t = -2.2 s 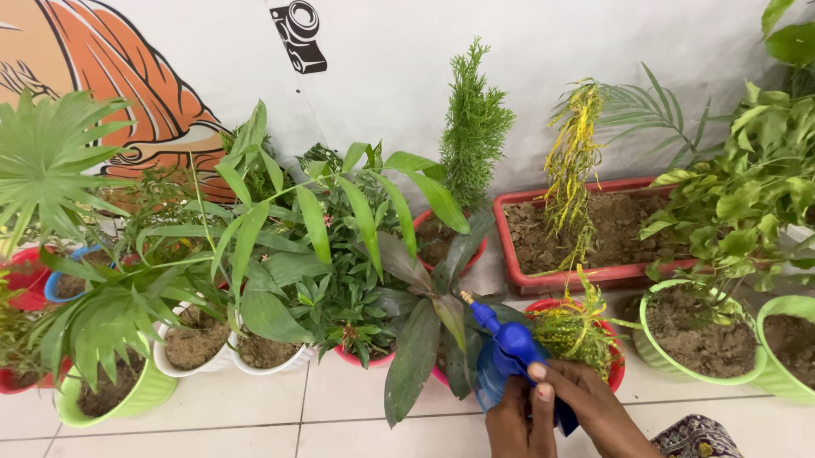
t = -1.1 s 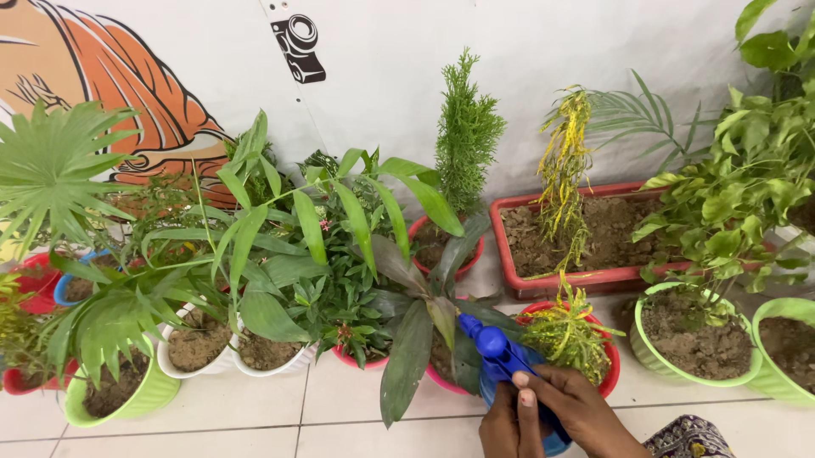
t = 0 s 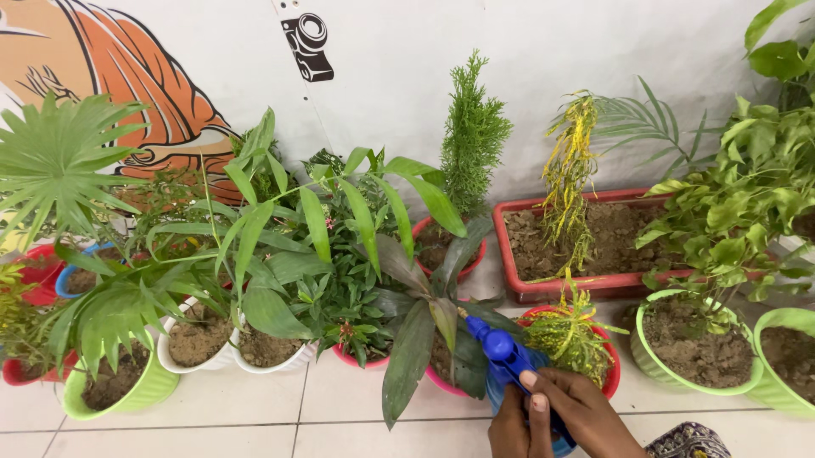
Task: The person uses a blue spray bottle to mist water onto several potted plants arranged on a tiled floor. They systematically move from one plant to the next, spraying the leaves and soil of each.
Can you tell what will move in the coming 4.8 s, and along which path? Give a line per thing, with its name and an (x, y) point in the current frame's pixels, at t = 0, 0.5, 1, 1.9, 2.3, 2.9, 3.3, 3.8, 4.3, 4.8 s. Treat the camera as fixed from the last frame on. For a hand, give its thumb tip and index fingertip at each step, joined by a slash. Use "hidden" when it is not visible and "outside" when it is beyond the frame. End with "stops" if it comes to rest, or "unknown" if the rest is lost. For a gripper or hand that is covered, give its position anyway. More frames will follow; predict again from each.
blue pump spray bottle: (512, 374) (503, 375) (503, 372) (497, 273) (496, 230) (493, 229) (482, 230) (490, 227) (500, 228) (496, 228)
left hand: (537, 394)/(532, 381) (535, 402)/(521, 379) (531, 400)/(524, 383) (531, 311)/(521, 306) (527, 288)/(500, 256) (514, 276)/(491, 244) (492, 271)/(481, 249) (497, 269)/(491, 253) (504, 273)/(495, 248) (502, 274)/(490, 250)
right hand: (533, 379)/(530, 403) (523, 386)/(522, 406) (520, 379)/(529, 405) (520, 275)/(509, 301) (528, 209)/(506, 241) (512, 232)/(499, 252) (488, 250)/(479, 266) (499, 249)/(485, 265) stops

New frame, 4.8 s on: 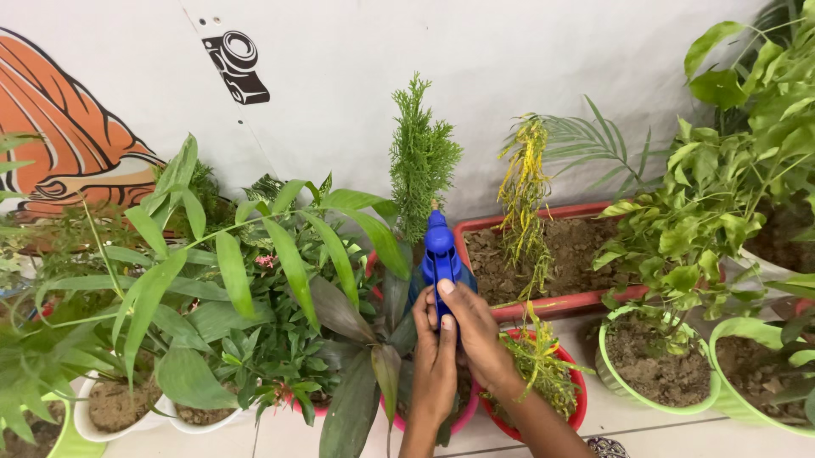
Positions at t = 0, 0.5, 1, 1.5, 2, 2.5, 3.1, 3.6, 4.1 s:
blue pump spray bottle: (441, 265) (440, 265) (434, 269) (425, 283) (312, 329) outside (220, 433) (252, 402) (254, 399)
left hand: (446, 316)/(436, 287) (451, 317)/(436, 285) (452, 319)/(436, 288) (438, 322)/(434, 302) (315, 396)/(335, 368) outside outside (251, 425)/(277, 434) (244, 425)/(279, 436)
right hand: (447, 287)/(432, 301) (450, 284)/(433, 299) (453, 285)/(439, 301) (452, 291)/(439, 309) (376, 360)/(369, 379) outside outside (282, 408)/(269, 427) (280, 413)/(269, 428)

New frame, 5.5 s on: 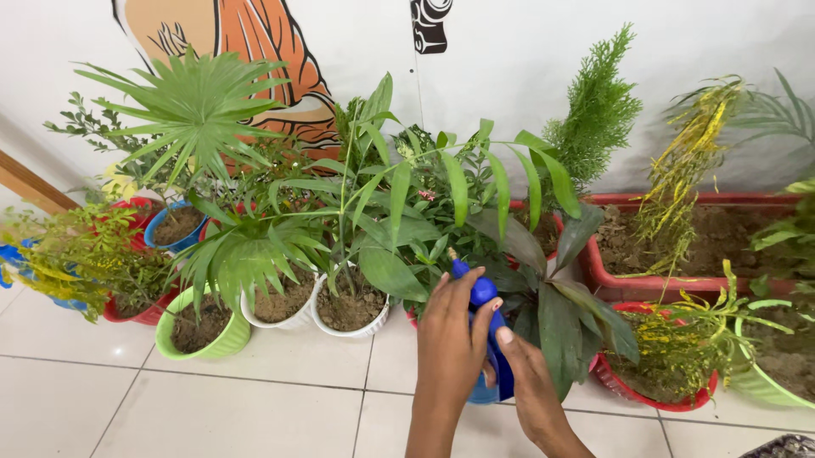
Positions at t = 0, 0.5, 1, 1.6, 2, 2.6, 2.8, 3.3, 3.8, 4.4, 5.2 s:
blue pump spray bottle: (488, 333) (497, 363) (476, 293) (490, 297) (504, 278) (491, 283) (491, 283) (495, 288) (543, 235) (501, 177) (493, 174)
left hand: (498, 296)/(480, 265) (501, 254)/(487, 209) (468, 286)/(443, 265) (489, 285)/(481, 301) (527, 290)/(518, 296) (514, 296)/(501, 300) (518, 297)/(507, 304) (512, 300)/(509, 312) (589, 257)/(563, 244) (497, 164)/(487, 163) (482, 170)/(483, 181)
right hand: (505, 330)/(481, 353) (507, 317)/(480, 354) (492, 286)/(477, 313) (502, 285)/(475, 298) (538, 279)/(514, 305) (524, 284)/(492, 305) (522, 281)/(500, 302) (523, 288)/(500, 307) (616, 209)/(562, 244) (508, 122)/(487, 150) (497, 147)/(476, 171)

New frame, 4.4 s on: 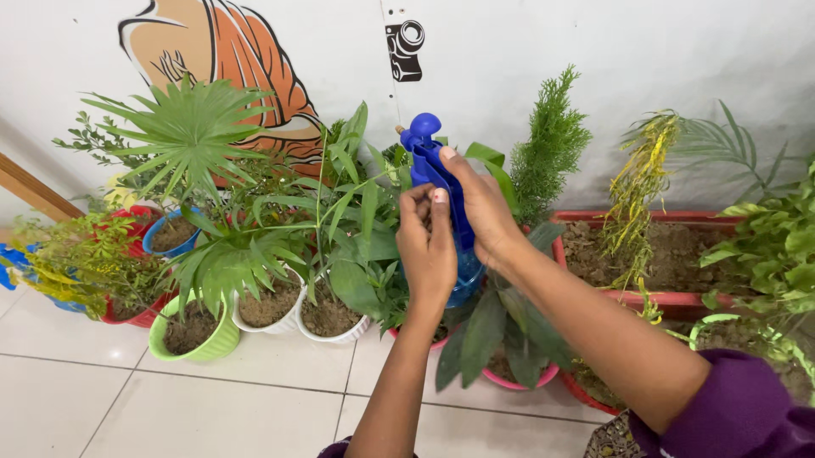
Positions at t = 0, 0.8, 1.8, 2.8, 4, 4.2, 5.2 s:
blue pump spray bottle: (446, 204) (440, 201) (445, 201) (452, 202) (424, 346) (439, 354) (459, 343)
left hand: (440, 193)/(435, 190) (428, 197)/(432, 206) (433, 186)/(438, 198) (449, 218)/(452, 204) (431, 330)/(418, 293) (432, 310)/(421, 277) (429, 330)/(445, 294)
right hand: (449, 156)/(434, 179) (443, 177)/(426, 198) (447, 161)/(440, 190) (468, 172)/(451, 204) (455, 384)/(439, 360) (464, 356)/(450, 373) (476, 343)/(471, 365)

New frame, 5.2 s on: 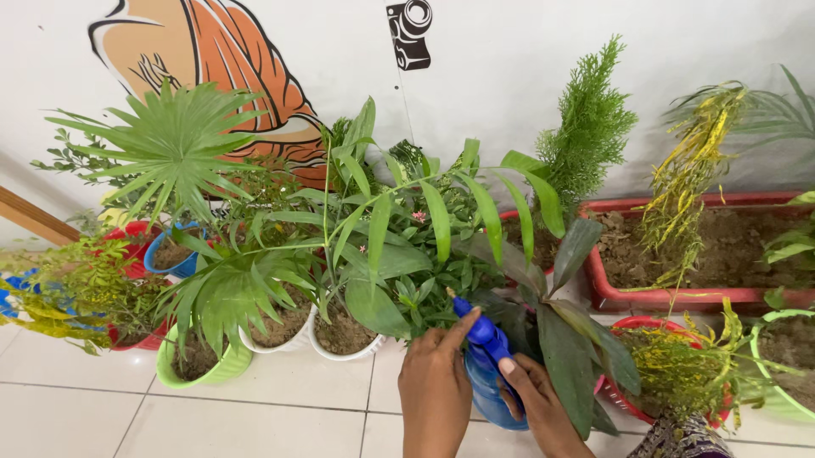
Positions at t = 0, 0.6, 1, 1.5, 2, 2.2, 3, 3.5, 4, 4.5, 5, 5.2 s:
blue pump spray bottle: (489, 363) (483, 354) (481, 359) (484, 360) (487, 365) (492, 365) (564, 408) (617, 408) (630, 398) (457, 383) (308, 358) (284, 346)
left hand: (457, 353)/(472, 311) (492, 355)/(494, 412) (490, 350)/(490, 410) (487, 348)/(487, 394) (468, 329)/(450, 319) (489, 333)/(475, 304) (548, 327)/(549, 293) (612, 376)/(641, 326) (651, 359)/(627, 332) (442, 352)/(432, 314) (277, 285)/(271, 255) (181, 259)/(170, 230)
right hand: (506, 358)/(501, 382) (504, 357)/(493, 381) (504, 356)/(489, 382) (508, 360)/(495, 386) (511, 364)/(496, 386) (507, 371)/(493, 386) (576, 401)/(558, 420) (628, 392)/(600, 411) (617, 404)/(586, 393) (478, 380)/(462, 385) (356, 323)/(349, 356) (337, 326)/(343, 359)

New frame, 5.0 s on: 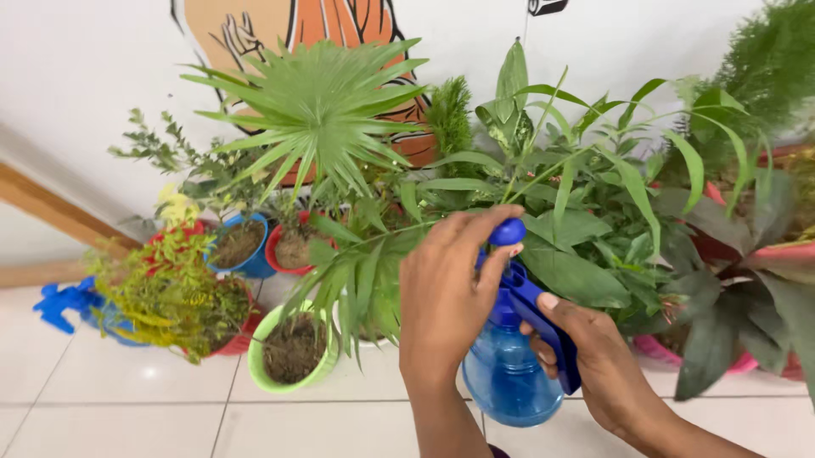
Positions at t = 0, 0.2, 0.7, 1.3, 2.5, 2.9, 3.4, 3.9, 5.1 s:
blue pump spray bottle: (512, 337) (484, 320) (468, 297) (475, 299) (474, 311) (475, 321) (474, 326) (463, 324) (357, 275)
left hand: (509, 250)/(506, 213) (415, 206)/(402, 170) (402, 254)/(444, 200) (442, 277)/(437, 325) (488, 319)/(484, 340) (487, 335)/(482, 350) (484, 340)/(481, 348) (477, 338)/(472, 355) (368, 276)/(378, 286)
right hand: (547, 303)/(527, 338) (507, 302)/(504, 338) (496, 277)/(483, 309) (490, 299)/(472, 312) (510, 332)/(495, 333) (505, 352)/(490, 346) (499, 356)/(487, 352) (493, 348)/(482, 346) (381, 276)/(381, 283)

